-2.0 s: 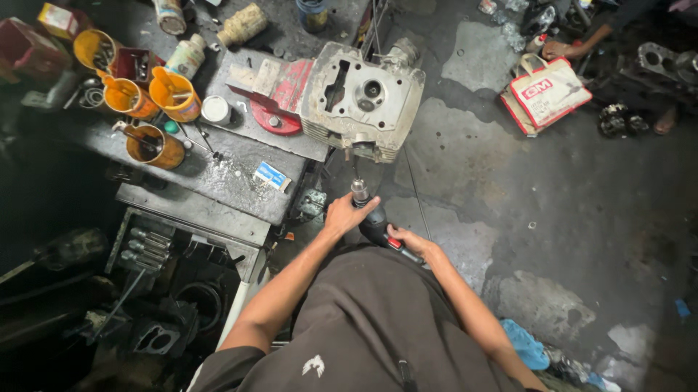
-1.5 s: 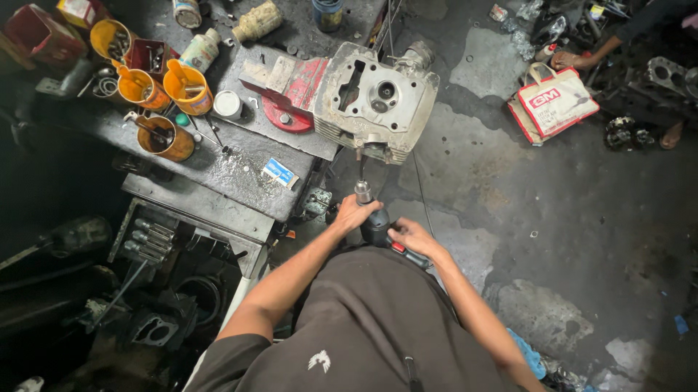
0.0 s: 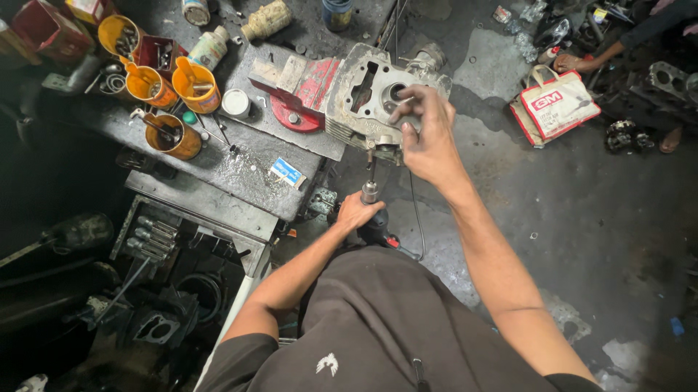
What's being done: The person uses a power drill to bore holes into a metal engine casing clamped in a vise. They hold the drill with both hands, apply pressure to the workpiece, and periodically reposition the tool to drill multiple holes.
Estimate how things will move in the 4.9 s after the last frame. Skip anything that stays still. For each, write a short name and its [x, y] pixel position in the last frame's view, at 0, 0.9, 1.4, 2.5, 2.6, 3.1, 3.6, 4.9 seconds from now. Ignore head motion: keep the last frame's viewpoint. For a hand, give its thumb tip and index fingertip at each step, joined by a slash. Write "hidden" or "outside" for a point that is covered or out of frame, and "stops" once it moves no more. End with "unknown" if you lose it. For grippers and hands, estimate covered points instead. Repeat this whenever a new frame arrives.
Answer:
left hand: [383, 205]/[373, 200] [378, 201]/[369, 197] [383, 201]/[374, 191] [376, 198]/[370, 196] [376, 197]/[368, 196] [374, 194]/[371, 195] [374, 197]/[367, 197] [380, 208]/[370, 202]
right hand: [408, 129]/[403, 96] [381, 153]/[396, 108] [405, 133]/[414, 82] [392, 142]/[397, 108] [390, 139]/[396, 104] [397, 151]/[408, 114] [395, 152]/[408, 89] [383, 243]/[373, 238]

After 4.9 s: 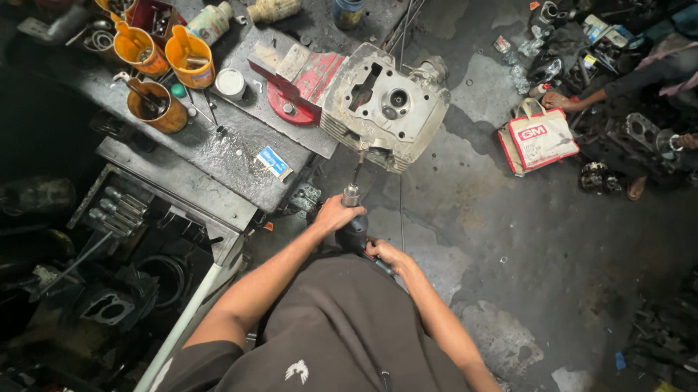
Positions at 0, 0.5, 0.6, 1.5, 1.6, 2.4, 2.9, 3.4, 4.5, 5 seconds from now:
corded power drill: [353, 232] [355, 231] [356, 231] [356, 227] [356, 226] [357, 228] [358, 229] [357, 228] [359, 237] [353, 247]
right hand: [361, 248]/[352, 241] [365, 248]/[358, 244] [364, 248]/[359, 248] [362, 247]/[359, 246] [363, 246]/[360, 243] [363, 245]/[360, 233] [366, 225]/[355, 236] [368, 226]/[356, 236] [378, 230]/[371, 237] [365, 244]/[363, 246]

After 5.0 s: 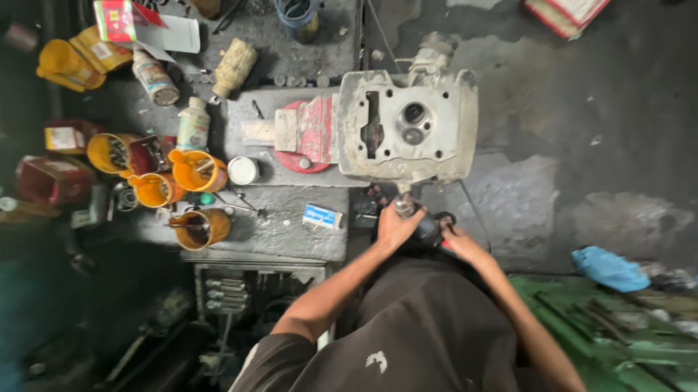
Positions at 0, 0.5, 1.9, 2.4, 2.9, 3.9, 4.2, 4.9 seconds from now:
corded power drill: [426, 230] [417, 222] [409, 217] [414, 219] stops
left hand: [423, 209]/[413, 204] [420, 198]/[412, 194] [421, 192]/[400, 191] [424, 196]/[409, 189] [424, 198]/[409, 190] [424, 197]/[405, 188] [433, 197]/[415, 182] [428, 193]/[413, 183]
right hand: [437, 220]/[435, 218] [426, 233]/[431, 226] [420, 234]/[417, 237] [423, 236]/[422, 233] [423, 238]/[422, 233] [422, 238]/[420, 236] [422, 228]/[419, 226] [419, 234]/[416, 229]

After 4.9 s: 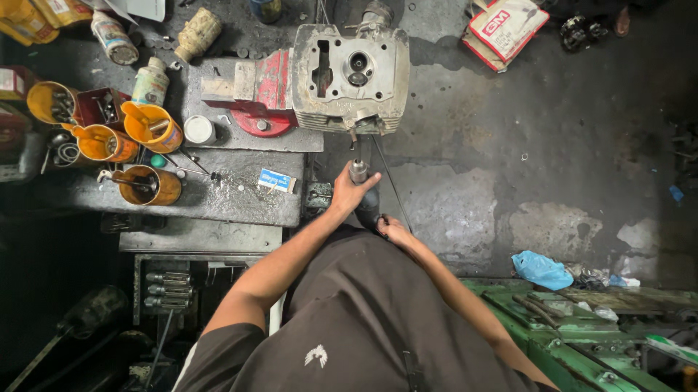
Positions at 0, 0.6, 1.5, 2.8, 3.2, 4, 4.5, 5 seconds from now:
left hand: [378, 176]/[365, 169] [373, 167]/[367, 172] [368, 149]/[361, 166] [369, 119]/[365, 133] [369, 118]/[369, 129] [372, 124]/[374, 131] [373, 128]/[369, 124] [374, 120]/[375, 123]

